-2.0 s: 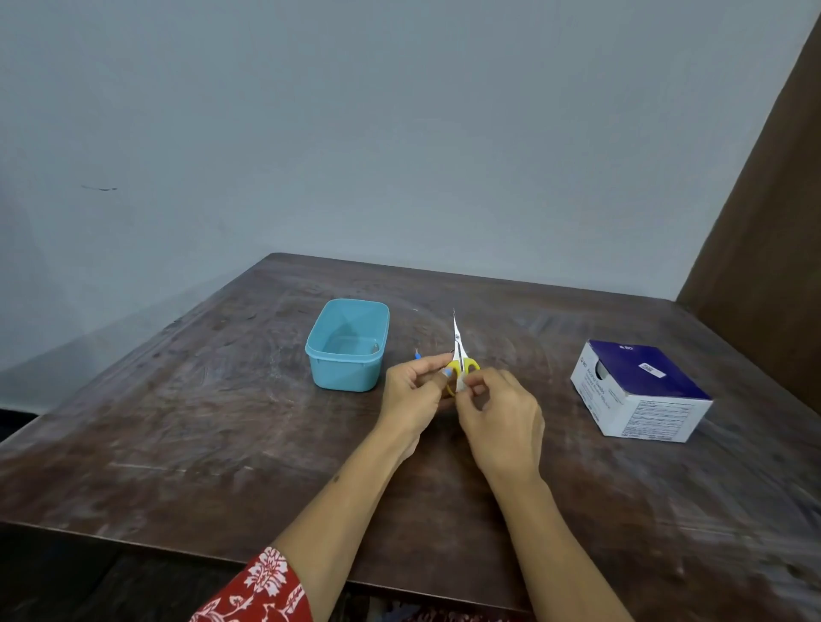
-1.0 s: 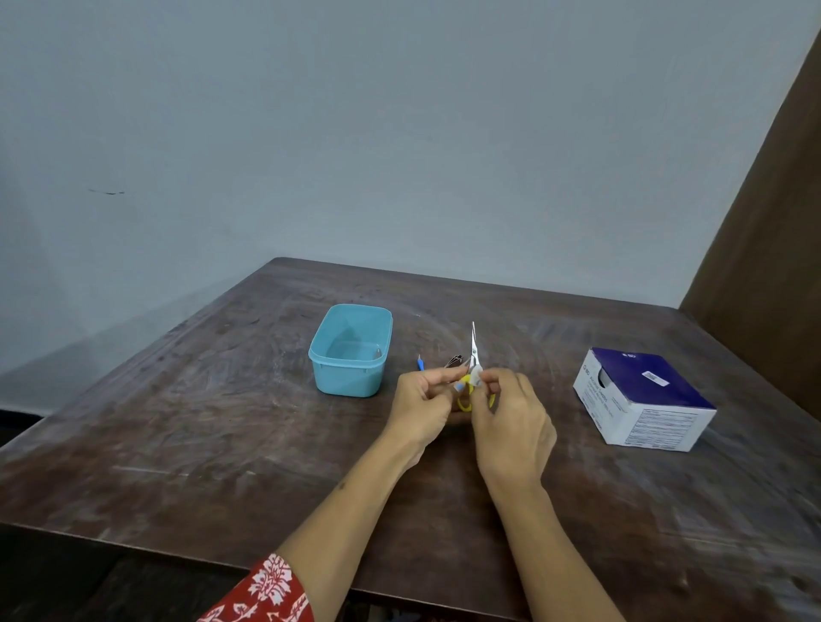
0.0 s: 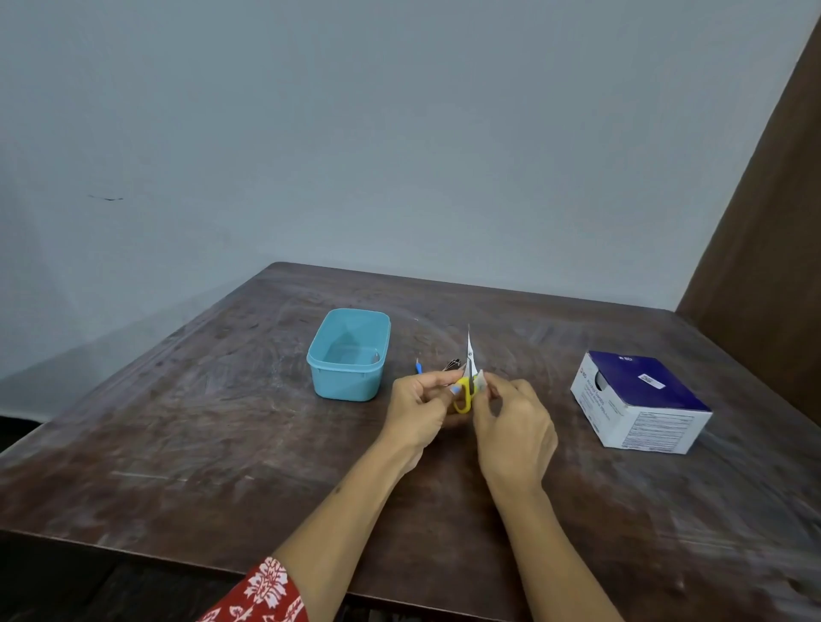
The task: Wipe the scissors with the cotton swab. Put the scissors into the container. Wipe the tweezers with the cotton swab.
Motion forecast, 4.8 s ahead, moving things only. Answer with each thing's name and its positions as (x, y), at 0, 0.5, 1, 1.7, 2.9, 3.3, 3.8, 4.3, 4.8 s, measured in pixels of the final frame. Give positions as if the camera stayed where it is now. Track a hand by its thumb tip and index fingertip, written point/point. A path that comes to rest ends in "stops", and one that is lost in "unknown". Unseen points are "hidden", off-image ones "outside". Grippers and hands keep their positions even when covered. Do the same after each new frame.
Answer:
small yellow-handled scissors: (470, 375) (457, 359) (352, 322) hidden (345, 355) stops
slim blue manicure tool: (418, 368) (418, 368) (418, 368) (418, 368) (448, 331) (457, 341) (453, 340) (458, 340) (467, 345)
white cotton swab pad: (480, 381) (463, 404) (464, 397) (467, 394) (474, 365) (475, 357) (468, 354) (460, 352) (469, 349)
left hand: (460, 389)/(465, 375) (446, 373)/(450, 356) (326, 317)/(338, 323) (344, 341)/(347, 332) (439, 364)/(447, 344) (456, 374)/(465, 357) (447, 372)/(460, 353) (452, 374)/(463, 354) (438, 359)/(394, 320)
right hand: (481, 386)/(485, 372) (461, 399)/(463, 409) (463, 397)/(463, 404) (468, 395)/(466, 401) (477, 362)/(473, 357) (470, 354)/(483, 345) (473, 350)/(493, 329) (462, 348)/(463, 348) (473, 348)/(473, 345)

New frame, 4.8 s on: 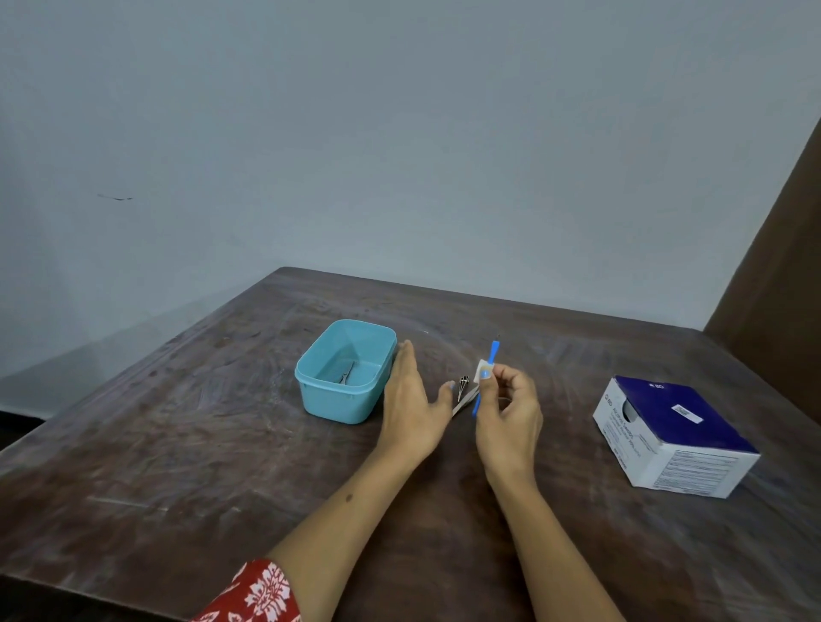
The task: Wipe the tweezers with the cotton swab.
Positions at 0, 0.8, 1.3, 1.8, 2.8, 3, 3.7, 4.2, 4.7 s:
slim blue manicure tool: (486, 376) (487, 376) (483, 374) (486, 376) (478, 376) (482, 373) (484, 366) (472, 365) (451, 367)
white cotton swab pad: (484, 371) (489, 365) (482, 370) (493, 364) (481, 369) (484, 365) (480, 364) (465, 374) (454, 386)
left hand: (449, 380)/(403, 336) (465, 407)/(480, 388) (456, 403)/(479, 383) (458, 399)/(477, 378) (449, 397)/(470, 376) (453, 397)/(475, 377) (460, 397)/(474, 385) (461, 372)/(455, 347) (450, 361)/(453, 354)
right hand: (488, 370)/(488, 366) (493, 363)/(490, 364) (487, 371)/(489, 369) (497, 367)/(500, 364) (487, 371)/(488, 367) (486, 368)/(488, 365) (483, 365)/(483, 362) (472, 378)/(470, 370) (455, 389)/(453, 377)

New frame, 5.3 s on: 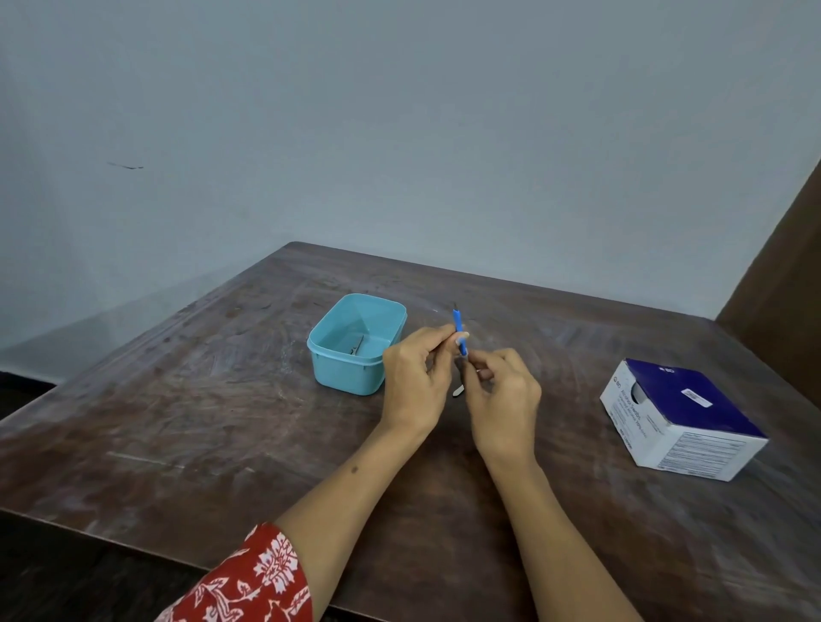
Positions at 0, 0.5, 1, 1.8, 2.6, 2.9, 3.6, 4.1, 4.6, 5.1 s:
slim blue manicure tool: (460, 339) (463, 341) (463, 343) (462, 342) (453, 327) (468, 339) (478, 350) (476, 354) (483, 361) (475, 363)
white cotton swab pad: hidden hidden hidden hidden (474, 361) (485, 348) (475, 347) (476, 351) (506, 344) (491, 348)
left hand: (461, 334)/(465, 329) (461, 337)/(465, 330) (462, 337)/(465, 329) (461, 337)/(464, 327) (457, 331)/(461, 330) (467, 352)/(471, 345) (464, 366)/(477, 358) (457, 365)/(472, 356) (462, 369)/(476, 352) (454, 369)/(470, 352)
right hand: (465, 364)/(462, 353) (463, 365)/(464, 359) (466, 368)/(464, 367) (461, 364)/(462, 361) (473, 358)/(475, 356) (488, 353)/(492, 336) (475, 352)/(478, 344) (476, 351)/(478, 351) (501, 342)/(505, 345) (487, 348)/(490, 348)

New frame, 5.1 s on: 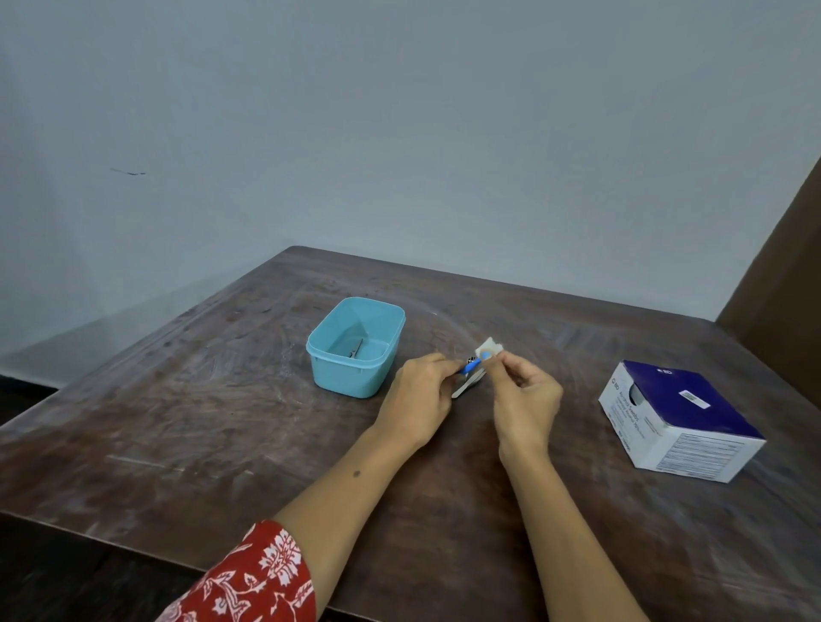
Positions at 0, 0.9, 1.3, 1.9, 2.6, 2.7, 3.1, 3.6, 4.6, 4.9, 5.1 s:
slim blue manicure tool: (473, 365) (479, 362) (482, 360) (490, 350) stops

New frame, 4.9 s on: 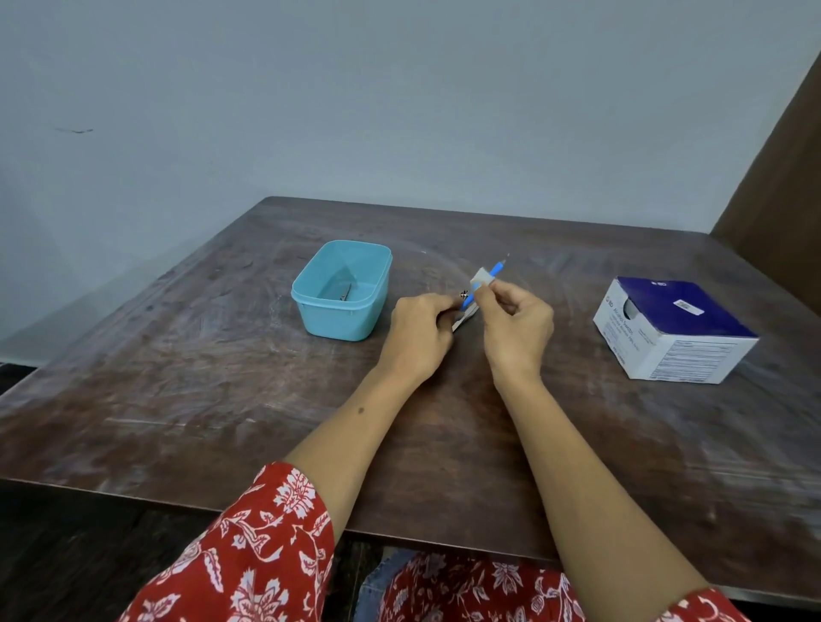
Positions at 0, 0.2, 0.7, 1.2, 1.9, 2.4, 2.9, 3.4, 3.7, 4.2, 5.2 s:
slim blue manicure tool: (481, 286) (482, 284) (475, 282) (483, 288) (482, 275) (469, 282) (452, 273) (447, 277) (448, 279) (449, 280) (452, 272)
white cotton swab pad: (481, 278) (483, 275) (470, 284) (491, 272) (478, 276) (464, 290) (465, 295) (453, 295) (455, 297) (450, 298) (463, 285)
left hand: (447, 311)/(466, 296) (449, 310)/(468, 292) (446, 309)/(467, 291) (454, 312)/(472, 296) (458, 309)/(468, 296) (455, 291)/(465, 278) (470, 276)/(451, 327) (441, 267)/(443, 255) (444, 269)/(445, 255) (448, 271)/(446, 256) (459, 279)/(459, 262)
right hand: (480, 283)/(477, 282) (484, 278)/(482, 277) (470, 283)/(466, 286) (489, 275)/(486, 276) (476, 279)/(474, 276) (462, 293)/(456, 289) (457, 302)/(462, 306) (456, 303)/(453, 285) (451, 303)/(453, 290) (449, 306)/(450, 297) (451, 310)/(455, 313)

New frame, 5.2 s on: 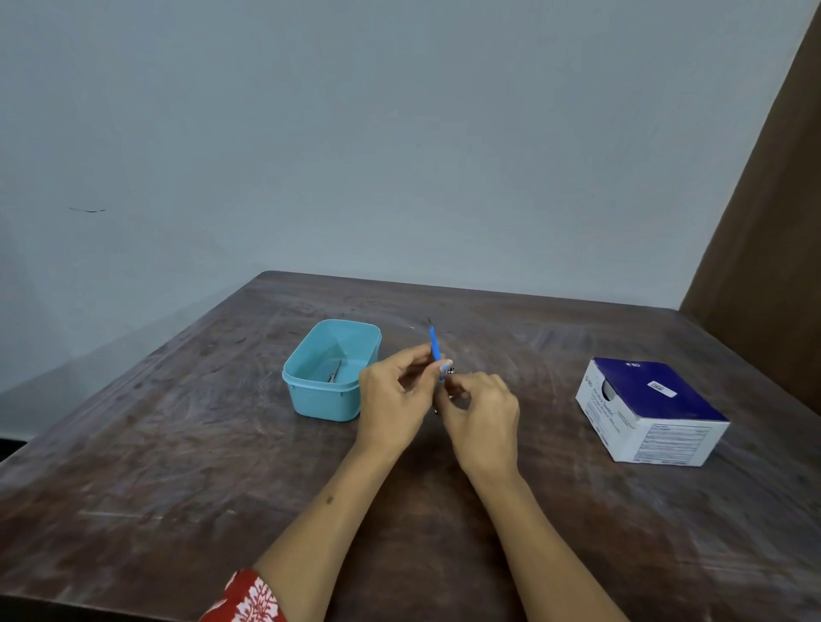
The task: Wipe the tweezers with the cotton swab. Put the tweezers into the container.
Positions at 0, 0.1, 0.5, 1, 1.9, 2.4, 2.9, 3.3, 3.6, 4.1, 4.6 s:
slim blue manicure tool: (437, 355) (438, 358) (439, 360) (453, 374) (445, 368) (454, 371) (454, 366) (361, 305) (346, 371) stops
white cotton swab pad: (448, 367) (449, 366) (454, 361) (461, 356) (453, 361) (468, 354) (523, 345) (516, 369) (500, 373) (494, 364) (490, 353)
left hand: (444, 362)/(443, 346) (442, 366)/(443, 348) (438, 373)/(443, 354) (447, 383)/(454, 365) (438, 379)/(449, 362) (452, 380)/(456, 360) (449, 381)/(450, 361) (360, 309)/(357, 306) (356, 360)/(343, 353) (428, 348)/(423, 359) (440, 390)/(436, 386)
right hand: (437, 390)/(441, 393) (435, 391)/(437, 394) (456, 363)/(457, 349) (461, 354)/(466, 348) (450, 356)/(456, 355) (468, 351)/(472, 349) (526, 344)/(522, 346) (521, 365)/(517, 371) (507, 366)/(503, 376) (495, 360)/(494, 363) (497, 346)/(490, 349)

